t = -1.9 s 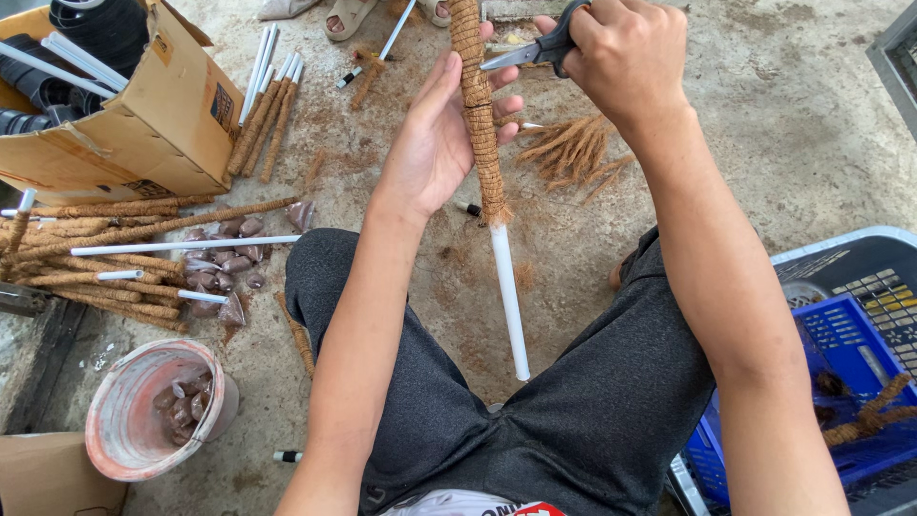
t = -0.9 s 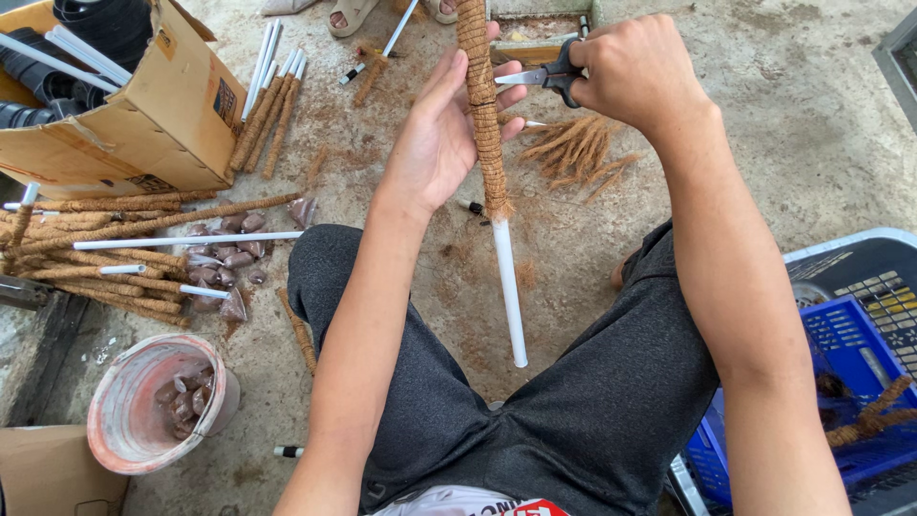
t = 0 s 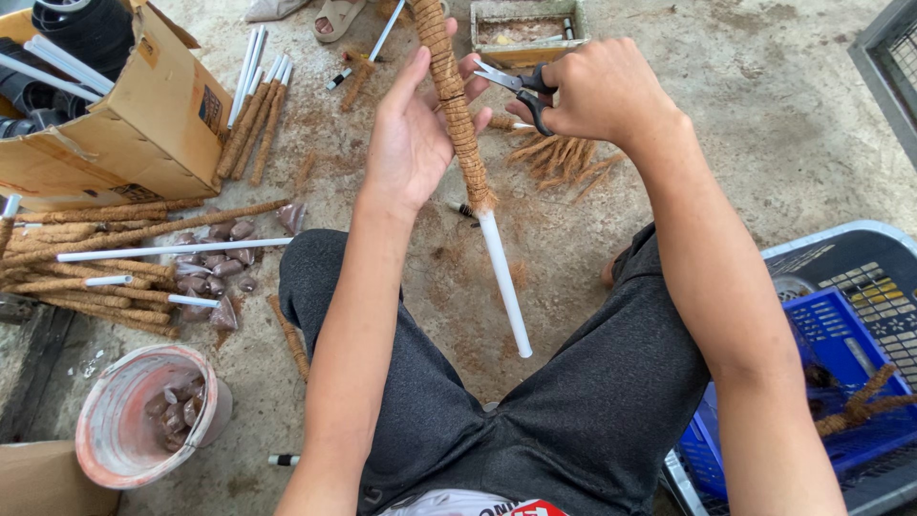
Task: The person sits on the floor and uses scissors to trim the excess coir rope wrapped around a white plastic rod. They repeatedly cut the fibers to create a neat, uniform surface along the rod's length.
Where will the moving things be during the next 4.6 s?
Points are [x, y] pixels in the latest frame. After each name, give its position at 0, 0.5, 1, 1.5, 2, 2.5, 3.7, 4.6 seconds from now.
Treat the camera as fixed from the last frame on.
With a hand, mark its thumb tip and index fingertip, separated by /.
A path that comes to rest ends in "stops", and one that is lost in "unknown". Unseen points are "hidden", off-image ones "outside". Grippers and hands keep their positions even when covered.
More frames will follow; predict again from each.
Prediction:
black-handled scissors: [524, 86] [514, 97] [512, 88] [510, 90] [509, 91] [517, 88] [509, 100] [509, 96]
left hand: [423, 53]/[453, 24] [422, 54]/[453, 28] [431, 60]/[441, 38] [433, 63]/[436, 36] [432, 66]/[436, 39] [428, 64]/[432, 40] [434, 62]/[437, 38] [443, 67]/[443, 42]
right hand: [521, 107]/[565, 98] [526, 109]/[555, 102] [520, 102]/[556, 87] [531, 101]/[553, 84] [541, 98]/[555, 89] [551, 84]/[569, 82] [525, 114]/[559, 106] [543, 97]/[569, 89]

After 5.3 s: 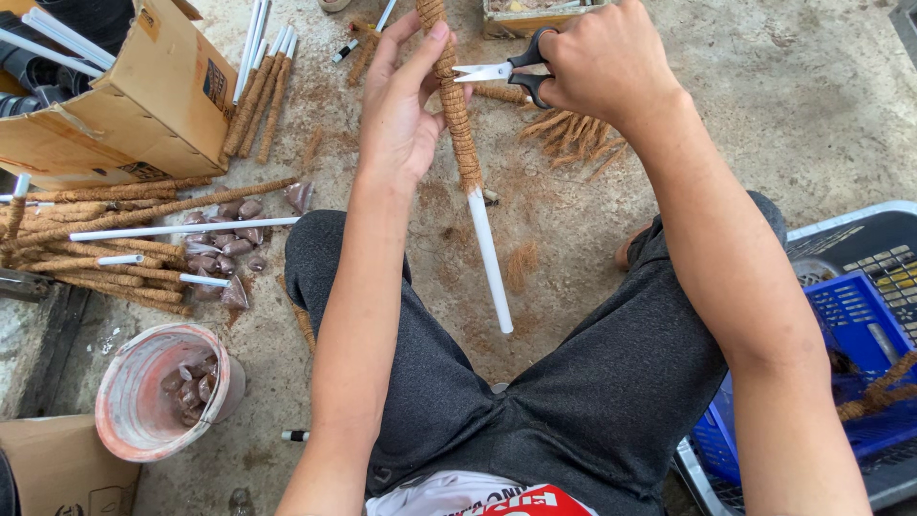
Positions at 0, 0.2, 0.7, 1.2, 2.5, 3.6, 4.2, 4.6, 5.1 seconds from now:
coir-wrapped white plastic rod: [457, 126] [455, 126] [450, 138] [450, 140] [478, 157] [463, 164] [467, 155] stops
black-handled scissors: [513, 72] [509, 74] [501, 73] [504, 78] [534, 89] [528, 89] [514, 104] [523, 97] [520, 99]
left hand: [439, 38]/[431, 15] [444, 41]/[430, 17] [448, 43]/[431, 23] [451, 49]/[431, 27] [483, 41]/[492, 44] [470, 38]/[472, 36] [487, 50]/[480, 42] [474, 41]/[472, 35] [484, 49]/[474, 35]
right hand: [551, 75]/[577, 62] [548, 79]/[574, 64] [524, 69]/[562, 60] [536, 66]/[570, 66] [558, 89]/[590, 82] [565, 100]/[591, 79] [542, 119]/[580, 111] [555, 116]/[584, 102] [551, 114]/[592, 107]

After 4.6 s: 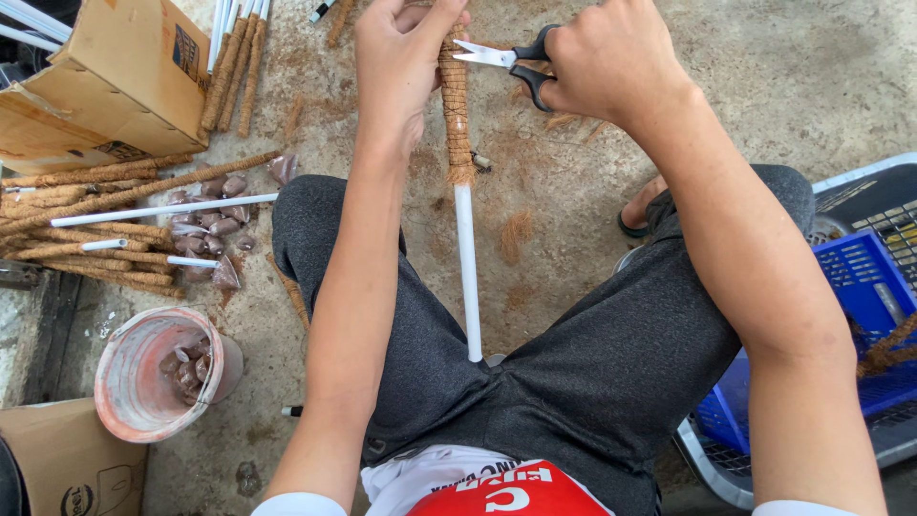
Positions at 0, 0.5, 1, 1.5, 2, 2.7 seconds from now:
coir-wrapped white plastic rod: [457, 129] [455, 127] [455, 126] [456, 109] [461, 23] [465, 52]
black-handled scissors: [516, 60] [513, 62] [517, 57] [525, 42] [542, 6] [549, 4]
left hand: outside [470, 5]/outside [472, 4]/outside outside [473, 22]/[455, 9] [480, 51]/[458, 52]
right hand: [551, 80]/[583, 63] [547, 77]/[591, 68] [558, 74]/[591, 58] [571, 48]/[590, 42] [537, 24]/[586, 32] [533, 25]/[587, 35]

